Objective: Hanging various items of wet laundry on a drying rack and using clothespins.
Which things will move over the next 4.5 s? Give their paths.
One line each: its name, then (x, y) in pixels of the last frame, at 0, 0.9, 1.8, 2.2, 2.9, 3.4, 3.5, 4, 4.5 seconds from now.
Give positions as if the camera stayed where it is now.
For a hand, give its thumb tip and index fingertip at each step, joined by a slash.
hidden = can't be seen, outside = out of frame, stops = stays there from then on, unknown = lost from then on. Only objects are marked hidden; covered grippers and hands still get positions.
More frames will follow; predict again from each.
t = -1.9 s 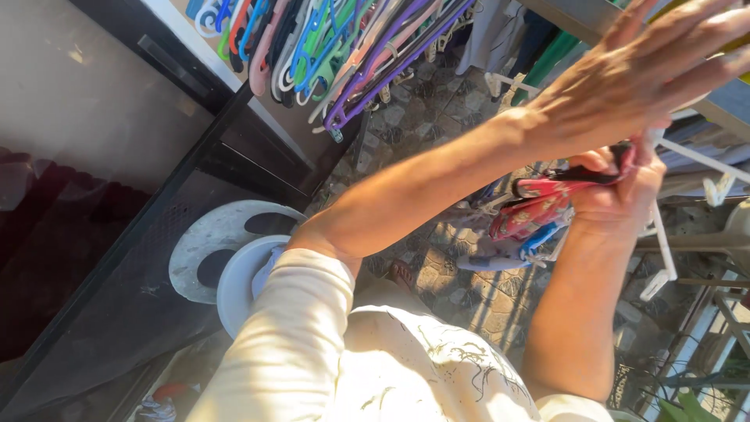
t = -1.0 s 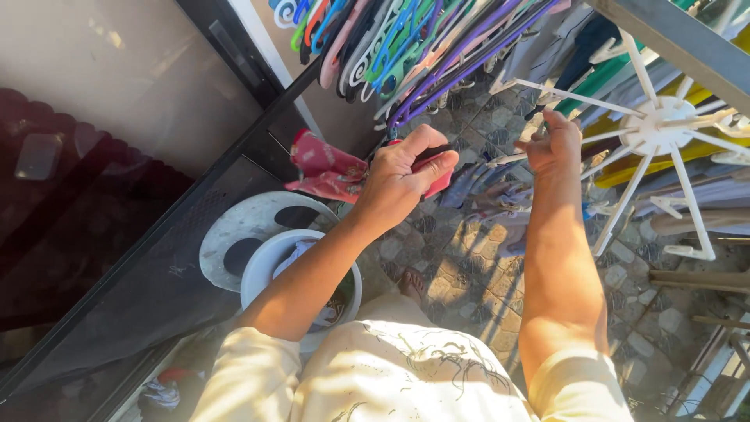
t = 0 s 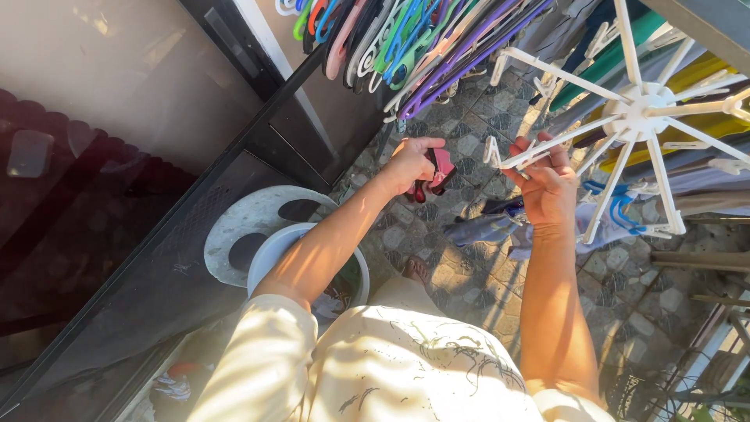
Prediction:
red patterned shorts: (436, 173) (491, 171) (464, 193) (465, 203) (483, 163) (456, 179) (459, 183) (462, 175) (463, 166)
white round clip hanger: (640, 113) (650, 127) (628, 120) (640, 130) (670, 142) (622, 126) (619, 128) (626, 134) (633, 140)
left hand: (430, 172)/(446, 144) (508, 139)/(512, 133) (484, 165)/(483, 145) (463, 188)/(459, 178) (463, 163)/(464, 161) (445, 169)/(439, 161) (448, 173)/(440, 162) (447, 171)/(442, 164) (448, 180)/(438, 160)
right hand: (536, 165)/(543, 137) (537, 152)/(547, 145) (522, 165)/(527, 160) (509, 185)/(537, 157) (493, 138)/(518, 98) (447, 158)/(460, 132) (444, 159)/(457, 147) (462, 178)/(465, 153) (460, 158)/(466, 140)

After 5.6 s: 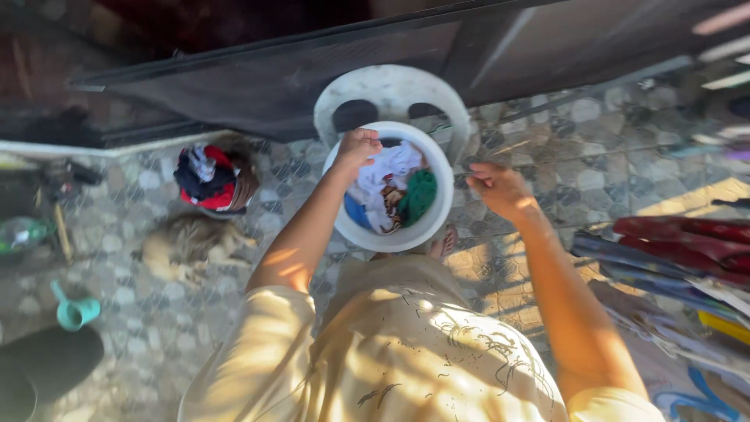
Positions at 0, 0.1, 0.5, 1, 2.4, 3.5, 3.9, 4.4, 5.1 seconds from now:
white garment with green print: (382, 176) (382, 176) (378, 171) (366, 183) (378, 173) (329, 210) (321, 192) (345, 198) (539, 248)
left hand: (380, 149)/(379, 136) (366, 161)/(362, 151) (373, 196)/(371, 186) (330, 185)/(323, 170) (332, 187)/(328, 190) (316, 187)/(308, 168) (282, 194)/(258, 189) (343, 182)/(325, 127) (545, 197)/(555, 189)
right hand: (469, 181)/(474, 167) (436, 175)/(439, 164) (410, 177)/(405, 164) (425, 195)/(430, 188) (408, 169)/(412, 148) (356, 171)/(357, 160) (369, 145)/(369, 139) (387, 160)/(388, 151) (570, 229)/(588, 210)

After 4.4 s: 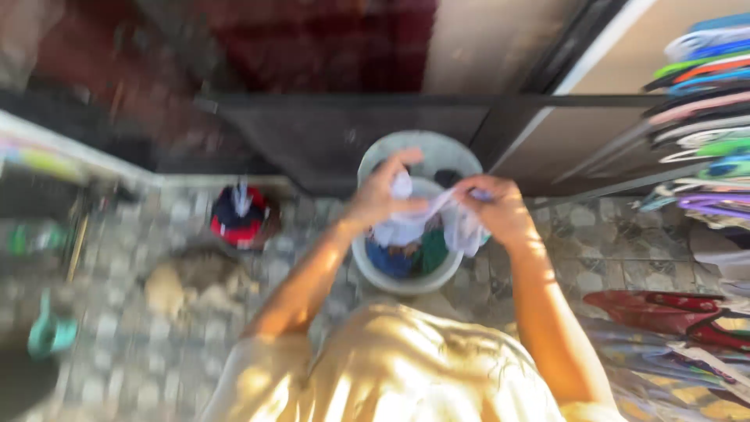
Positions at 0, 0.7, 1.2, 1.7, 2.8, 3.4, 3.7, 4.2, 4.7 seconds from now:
white garment with green print: (431, 217) (595, 255) (649, 286) (648, 287) (697, 290) (694, 294) (684, 294) (685, 304) (636, 276)
left hand: (421, 208)/(415, 159) (618, 232)/(625, 227) (594, 253)/(599, 232) (653, 272)/(660, 224) (712, 286)/(718, 281) (718, 288)/(723, 290) (717, 290)/(724, 291) (720, 296)/(717, 285) (663, 254)/(672, 223)
right hand: (457, 198)/(457, 191) (640, 264)/(654, 249) (736, 285)/(744, 275) outside outside outside outside outside (708, 264)/(738, 261)

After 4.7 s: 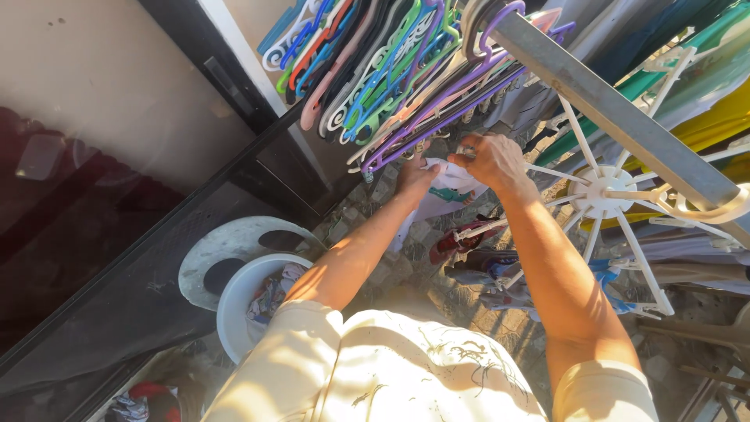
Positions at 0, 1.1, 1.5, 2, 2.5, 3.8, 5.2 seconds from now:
white round clip hanger: (605, 191) (597, 189) (596, 190) (607, 187) (590, 197) (583, 194) (592, 193)
white garment with green print: (443, 193) (449, 201) (452, 197) (461, 190) (460, 199) (462, 181) (466, 194)
left hand: (440, 166)/(428, 140) (440, 192)/(404, 158) (446, 192)/(416, 147) (440, 138)/(426, 132) (473, 141)/(470, 136) (477, 163)/(482, 138) (499, 159)/(501, 153)
right hand: (449, 162)/(465, 141) (455, 173)/(462, 164) (452, 174)/(458, 163) (503, 166)/(514, 137) (510, 155)/(544, 130) (497, 154)/(504, 147) (516, 140)/(541, 123)

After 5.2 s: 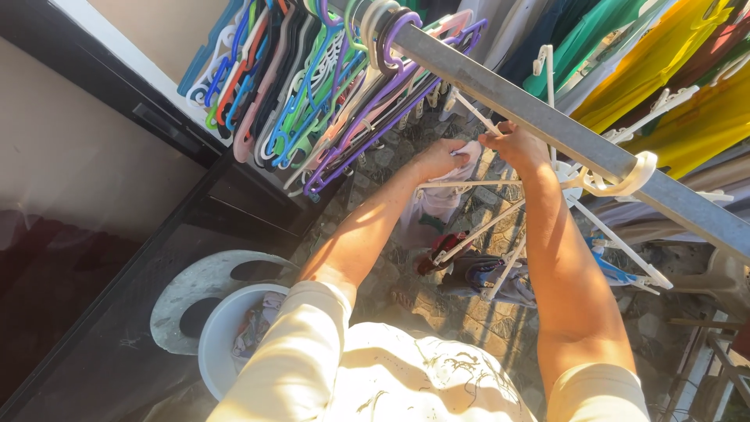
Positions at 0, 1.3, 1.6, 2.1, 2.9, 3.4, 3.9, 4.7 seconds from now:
white garment with green print: (443, 197) (433, 197) (434, 185) (428, 181) (439, 189) stops
left hand: (468, 159)/(470, 153) (463, 154)/(464, 146) (438, 158)/(423, 135) (400, 151)/(398, 146) (418, 147)/(406, 139) (423, 142)/(424, 140) (423, 149)/(413, 135) (265, 310)/(257, 306)
right hand: (481, 139)/(503, 120) (468, 141)/(476, 128) (437, 109)/(459, 74) (442, 117)/(443, 113) (438, 139)/(435, 118) (439, 137)/(434, 121) (439, 143)/(448, 98) (286, 307)/(287, 295)

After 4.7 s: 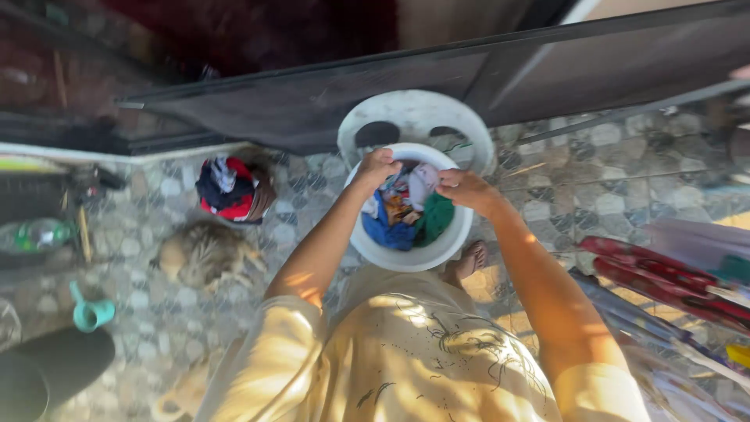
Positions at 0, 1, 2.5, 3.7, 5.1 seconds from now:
green garment: (436, 217) (436, 217) (429, 177) (436, 168) (387, 207)
blue garment: (389, 230) (389, 230) (382, 169) (360, 154) (360, 154)
orange patterned garment: (398, 207) (398, 207) (398, 207) (364, 191) (455, 178)
pale pink garment: (422, 183) (431, 182) hidden hidden (370, 181)
left hand: (400, 166)/(393, 154) (376, 199)/(376, 201) (393, 186)/(381, 176) (415, 203)/(407, 194) (370, 179)/(380, 191)
right hand: (436, 188)/(437, 176) (444, 201)/(445, 202) (448, 172)/(450, 170) (400, 210)/(403, 163) (476, 171)/(492, 173)

